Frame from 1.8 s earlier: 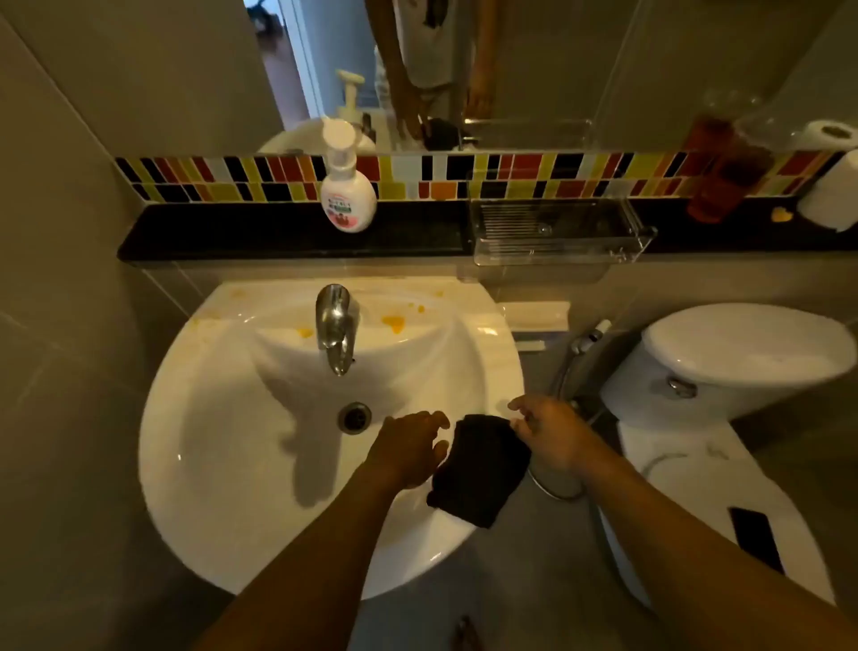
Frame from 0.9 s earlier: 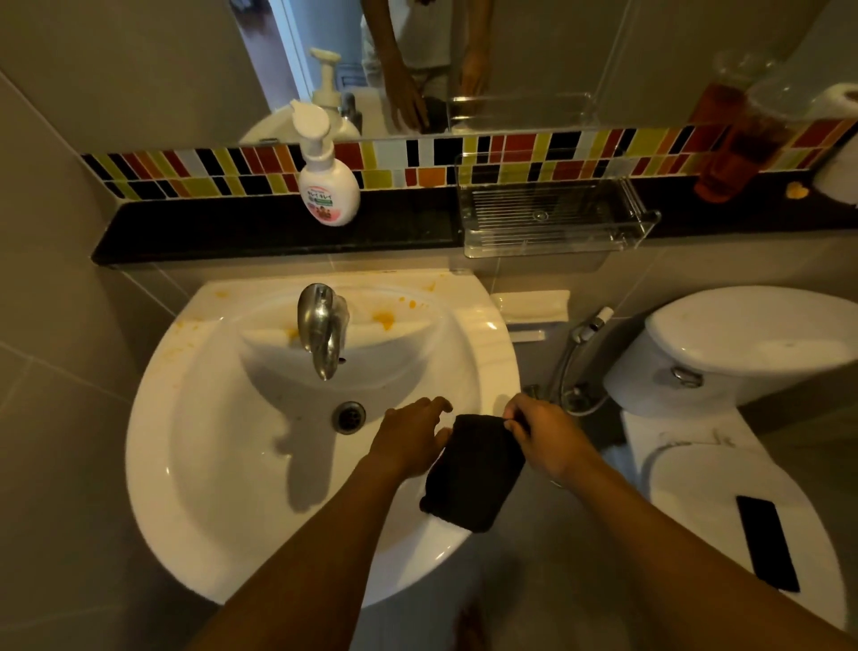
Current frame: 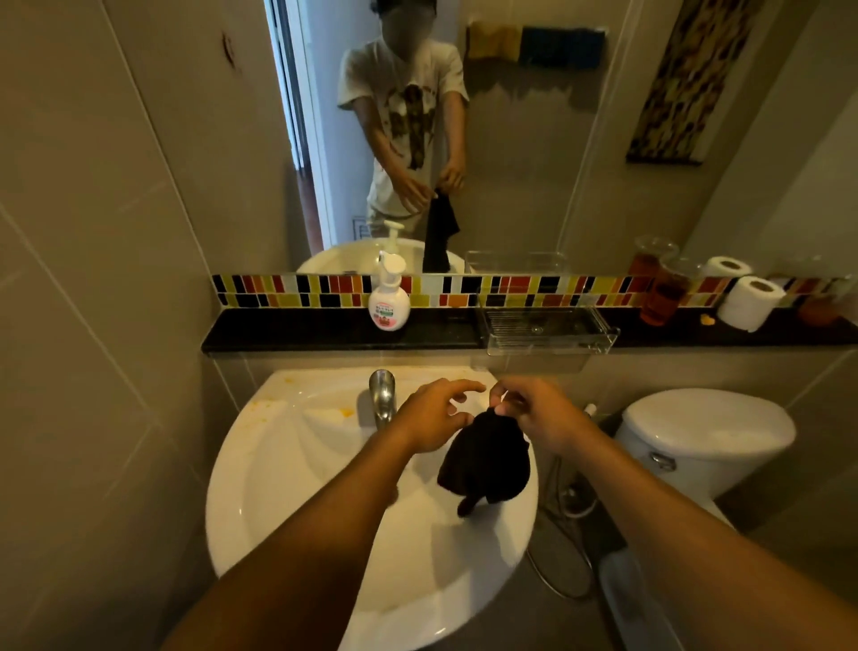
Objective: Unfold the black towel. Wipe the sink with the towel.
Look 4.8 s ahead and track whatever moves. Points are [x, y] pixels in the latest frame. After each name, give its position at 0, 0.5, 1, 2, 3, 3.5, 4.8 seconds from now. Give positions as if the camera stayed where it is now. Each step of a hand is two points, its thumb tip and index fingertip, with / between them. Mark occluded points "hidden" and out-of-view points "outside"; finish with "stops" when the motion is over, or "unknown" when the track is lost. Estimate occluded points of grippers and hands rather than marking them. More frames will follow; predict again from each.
black towel: [485, 459] [459, 467] [413, 456] [469, 465] [461, 414] [453, 410] [432, 424]
left hand: [474, 417]/[486, 384] [460, 388]/[467, 382] [437, 380]/[457, 372] [418, 429]/[418, 424] [419, 382]/[420, 379] [435, 383]/[433, 366] [398, 385]/[394, 363]
right hand: [504, 412]/[488, 410] [488, 397]/[484, 393] [458, 412]/[457, 415] [531, 434]/[525, 423] [495, 377]/[503, 371] [455, 400]/[467, 379] [424, 411]/[414, 386]

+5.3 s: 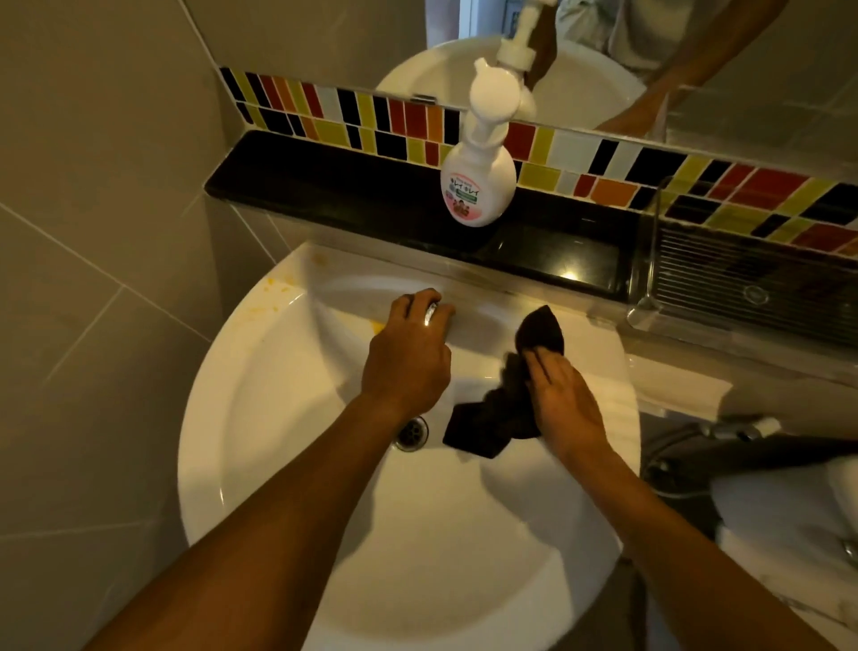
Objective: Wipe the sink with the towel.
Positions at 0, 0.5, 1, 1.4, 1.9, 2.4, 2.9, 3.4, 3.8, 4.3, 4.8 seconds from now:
black towel: [512, 392] [480, 374] [500, 359] [494, 366] [510, 384] [504, 390] [502, 398] [581, 401] [549, 384] [557, 387] [559, 379]
left hand: [444, 343]/[447, 305] [447, 334]/[436, 279] [443, 333]/[433, 282] [444, 338]/[434, 288] [445, 340]/[436, 289] [445, 339]/[438, 292] [449, 339]/[440, 292] [447, 341]/[439, 293] stops
right hand: [524, 397]/[530, 353] [473, 337]/[455, 309] [472, 308]/[445, 285] [469, 342]/[455, 306] [493, 365]/[501, 341] [507, 369]/[515, 338] [513, 395]/[511, 347] [627, 407]/[626, 370] [543, 353]/[555, 329] [602, 354]/[619, 340] [541, 366]/[575, 329]

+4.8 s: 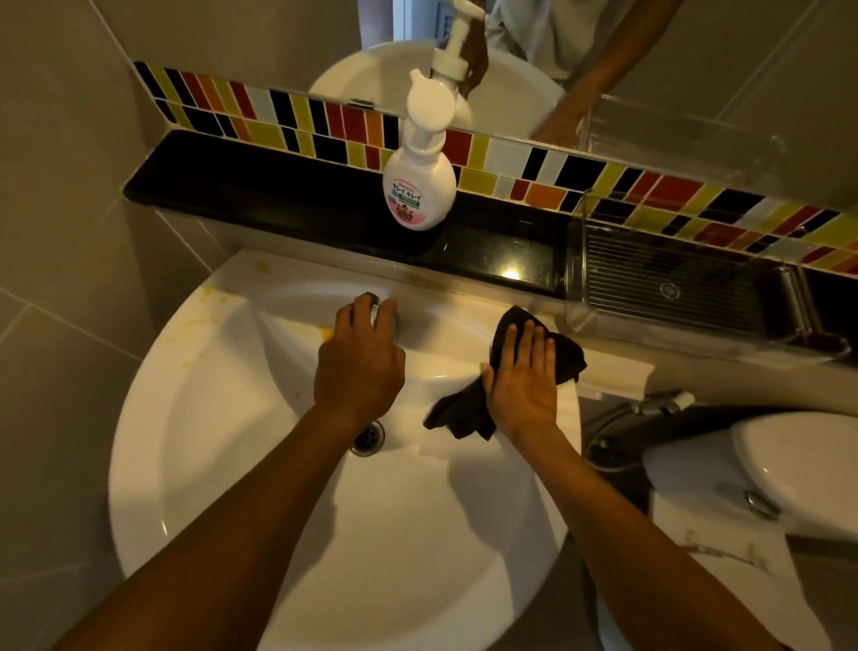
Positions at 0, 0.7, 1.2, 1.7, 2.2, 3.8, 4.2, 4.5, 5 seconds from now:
black towel: [505, 373] [463, 342] [442, 351] [440, 362] [330, 381] [323, 355] [314, 351] [289, 328] [270, 321]
left hand: [397, 343]/[389, 303] [394, 342]/[388, 301] [394, 341]/[376, 288] [256, 426]/[247, 379] [179, 455]/[170, 407] [168, 430]/[136, 388] [167, 428]/[139, 387] [170, 430]/[140, 388] [164, 424]/[120, 382]
right hand: [488, 362]/[517, 324] [433, 345]/[418, 296] [404, 392]/[401, 357] [374, 403]/[388, 357] [309, 377]/[318, 344] [326, 327]/[322, 294] [300, 315]/[313, 285] [253, 285]/[270, 253] [241, 286]/[244, 256]

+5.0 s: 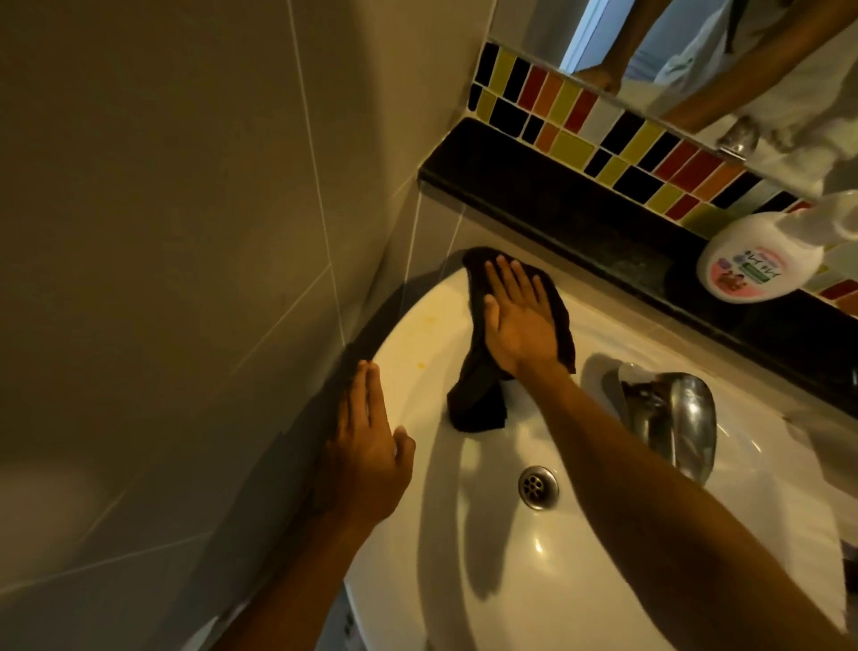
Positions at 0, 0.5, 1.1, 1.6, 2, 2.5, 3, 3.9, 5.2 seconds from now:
black towel: [504, 341] [455, 360] [440, 367] [472, 348] [512, 375] [492, 378] [405, 409] [508, 403] [512, 416]
left hand: [403, 428]/[372, 368] [348, 421]/[333, 414] [353, 407]/[326, 387] [390, 419]/[344, 381] [393, 417]/[348, 381] [365, 412]/[326, 383] [335, 409]/[317, 387] [394, 430]/[370, 376] [399, 431]/[381, 378]
right hand: [492, 297]/[494, 264] [425, 311]/[420, 280] [409, 324]/[412, 290] [474, 293]/[484, 261] [547, 370]/[592, 353] [509, 351]/[527, 319] [395, 438]/[378, 398] [544, 377]/[571, 343] [537, 398]/[550, 347]

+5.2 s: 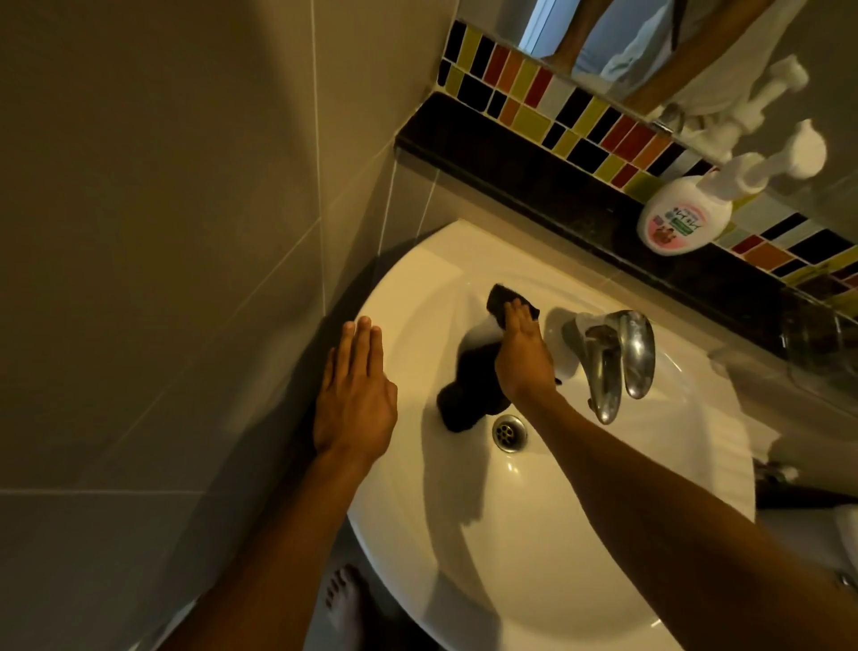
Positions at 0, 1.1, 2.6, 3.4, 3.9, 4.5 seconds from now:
black towel: [485, 365] [461, 328] [486, 354] [478, 361] [513, 383] [473, 378]
left hand: [386, 377]/[368, 329] [372, 351]/[320, 322] [388, 374]/[366, 327] stops
right hand: [507, 346]/[516, 301] [453, 274]/[457, 231] [511, 341]/[540, 298] [498, 355]/[513, 298] [522, 365]/[552, 344] [444, 353]/[443, 324]

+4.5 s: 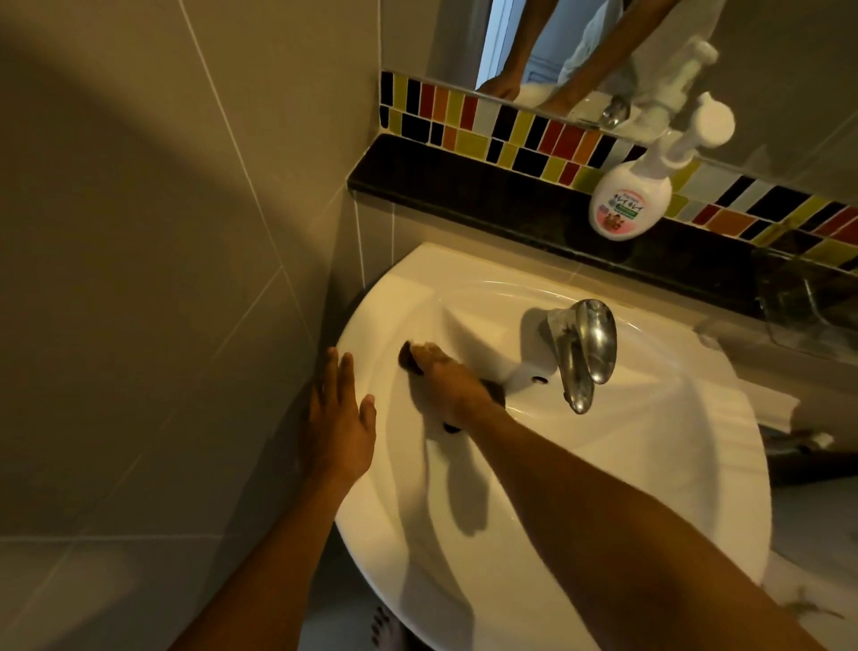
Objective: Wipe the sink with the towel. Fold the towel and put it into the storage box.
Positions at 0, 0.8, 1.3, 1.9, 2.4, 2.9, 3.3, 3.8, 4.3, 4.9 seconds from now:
black towel: [453, 389] [501, 401] [720, 480] outside outside outside outside outside outside outside
left hand: [373, 397]/[344, 354] [437, 372]/[426, 335] [746, 345]/[724, 321] outside outside outside outside outside outside outside
right hand: [421, 370]/[417, 343] [523, 308]/[500, 304] [791, 315]/[763, 299] outside outside outside outside outside outside outside

